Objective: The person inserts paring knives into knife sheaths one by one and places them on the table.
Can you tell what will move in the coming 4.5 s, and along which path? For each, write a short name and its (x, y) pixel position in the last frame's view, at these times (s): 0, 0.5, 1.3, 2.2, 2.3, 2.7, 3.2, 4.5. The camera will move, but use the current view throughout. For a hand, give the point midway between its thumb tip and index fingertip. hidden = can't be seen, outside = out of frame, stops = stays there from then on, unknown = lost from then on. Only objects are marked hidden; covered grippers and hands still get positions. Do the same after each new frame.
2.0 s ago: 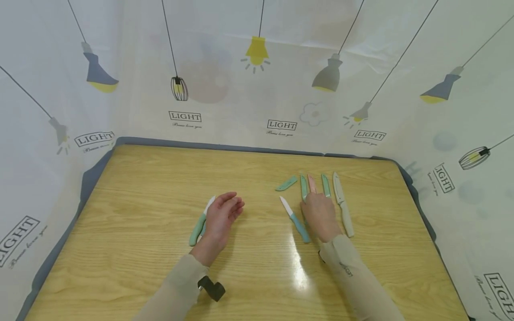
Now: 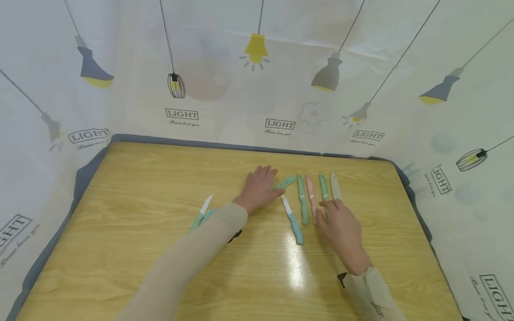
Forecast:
mint green knife sheath: (285, 184) (288, 182) (287, 182) (266, 180) (264, 180) (262, 185) (252, 190) (238, 194)
left hand: (280, 179) (288, 180) (281, 180) (264, 179) (263, 180) (261, 184) (253, 183) (236, 181)
right hand: (317, 206) (316, 205) (317, 205) (311, 207) (311, 207) (309, 208) (306, 210) (287, 212)

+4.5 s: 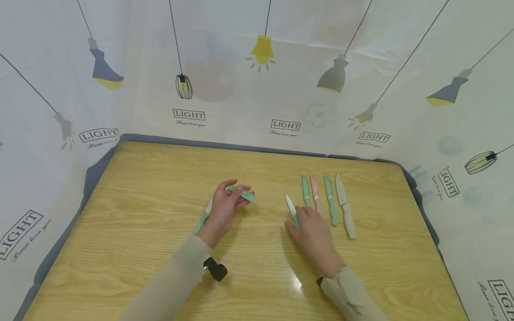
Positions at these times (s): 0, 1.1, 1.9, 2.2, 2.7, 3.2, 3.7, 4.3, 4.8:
mint green knife sheath: (243, 193) (249, 206) (236, 201) (208, 194) (185, 198) (166, 200) (168, 200) (179, 197) (187, 197)
mint green paring knife: (203, 218) (203, 218) (203, 218) (203, 218) (203, 218) (203, 218) (208, 216) (244, 215) (252, 218)
blue knife sheath: (210, 220) (210, 220) (210, 220) (210, 220) (210, 220) (210, 220) (220, 212) (250, 211) (259, 224)
blue paring knife: (296, 218) (289, 218) (288, 218) (274, 209) (287, 219) stops
left hand: (241, 181) (251, 193) (237, 189) (213, 181) (188, 185) (171, 188) (172, 187) (183, 184) (191, 184)
right hand: (292, 212) (287, 215) (283, 212) (272, 209) (244, 214) (203, 226) (202, 238) (244, 237) (252, 219)

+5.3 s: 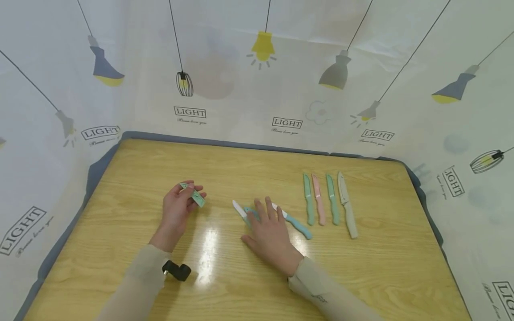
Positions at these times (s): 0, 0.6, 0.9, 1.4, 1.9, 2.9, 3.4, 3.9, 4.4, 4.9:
mint green knife sheath: (194, 193) (193, 195) (193, 195) (195, 196) (195, 197) (203, 197) (220, 195) (227, 195) (231, 195) (233, 196)
mint green paring knife: (247, 219) (246, 222) (247, 221) (247, 221) (247, 222) (257, 221) (269, 219) (269, 221) (265, 221) (264, 221)
blue knife sheath: (251, 211) (248, 214) (250, 204) (254, 198) stops
left hand: (198, 182) (196, 182) (196, 183) (198, 184) (199, 184) (207, 184) (223, 183) (228, 182) (232, 183) (234, 184)
right hand: (247, 222) (251, 222) (250, 216) (246, 216) (249, 221) (260, 221) (269, 220) (269, 221) (265, 221) (264, 222)

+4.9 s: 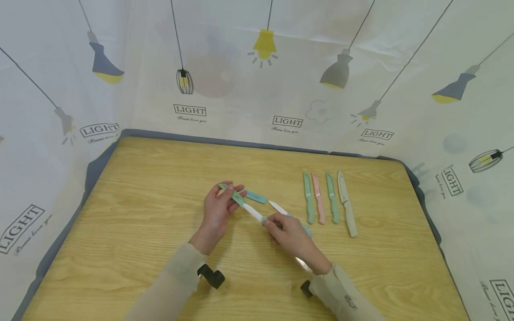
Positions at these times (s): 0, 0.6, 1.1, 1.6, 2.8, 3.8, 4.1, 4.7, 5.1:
mint green knife sheath: (234, 194) (235, 196) (237, 197) (243, 200) (246, 201) (291, 177) (293, 177) (294, 182) (294, 183)
mint green paring knife: (264, 220) (264, 221) (264, 219) (265, 219) (264, 213) (295, 192) (295, 192) (294, 193) (296, 197)
left hand: (235, 182) (235, 185) (238, 188) (243, 190) (247, 191) (233, 190) stops
right hand: (264, 221) (265, 220) (263, 219) (264, 219) (265, 213) (295, 198) stops

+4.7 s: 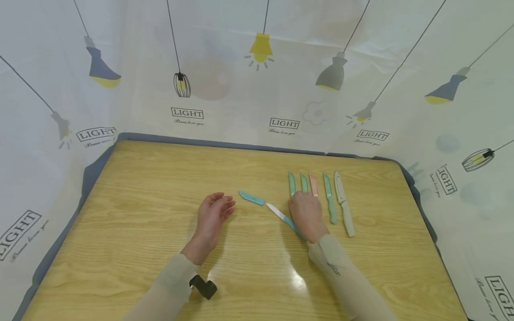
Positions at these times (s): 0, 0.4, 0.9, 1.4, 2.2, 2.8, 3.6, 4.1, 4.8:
blue knife sheath: (252, 198) (252, 198) (252, 198) (252, 198) (256, 199) (257, 196) (240, 187) (232, 187) (231, 190)
left hand: (227, 194) (227, 193) (242, 186) (257, 188) (260, 199) (256, 194) (243, 182) (235, 183) (233, 182)
right hand: (293, 202) (293, 201) (301, 202) (308, 202) (305, 207) (303, 208) (298, 212) (290, 217) (286, 220)

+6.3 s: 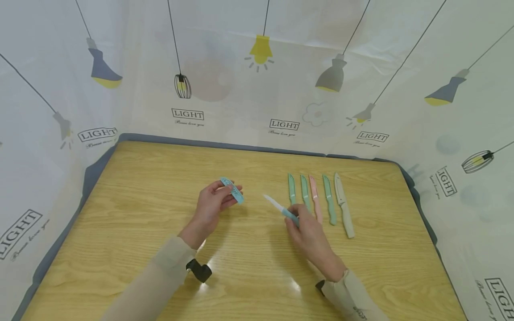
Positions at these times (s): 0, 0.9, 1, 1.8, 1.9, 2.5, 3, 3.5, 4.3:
blue knife sheath: (233, 190) (236, 196) (236, 196) (237, 197) (237, 197) (241, 200) (244, 202) stops
blue paring knife: (287, 213) (275, 218) (274, 219) (270, 220) (270, 220) (269, 218) (268, 217) stops
left hand: (236, 184) (236, 189) (236, 189) (239, 192) (239, 192) (243, 195) (246, 198) stops
right hand: (287, 212) (274, 217) (273, 218) (270, 218) (269, 218) (267, 216) stops

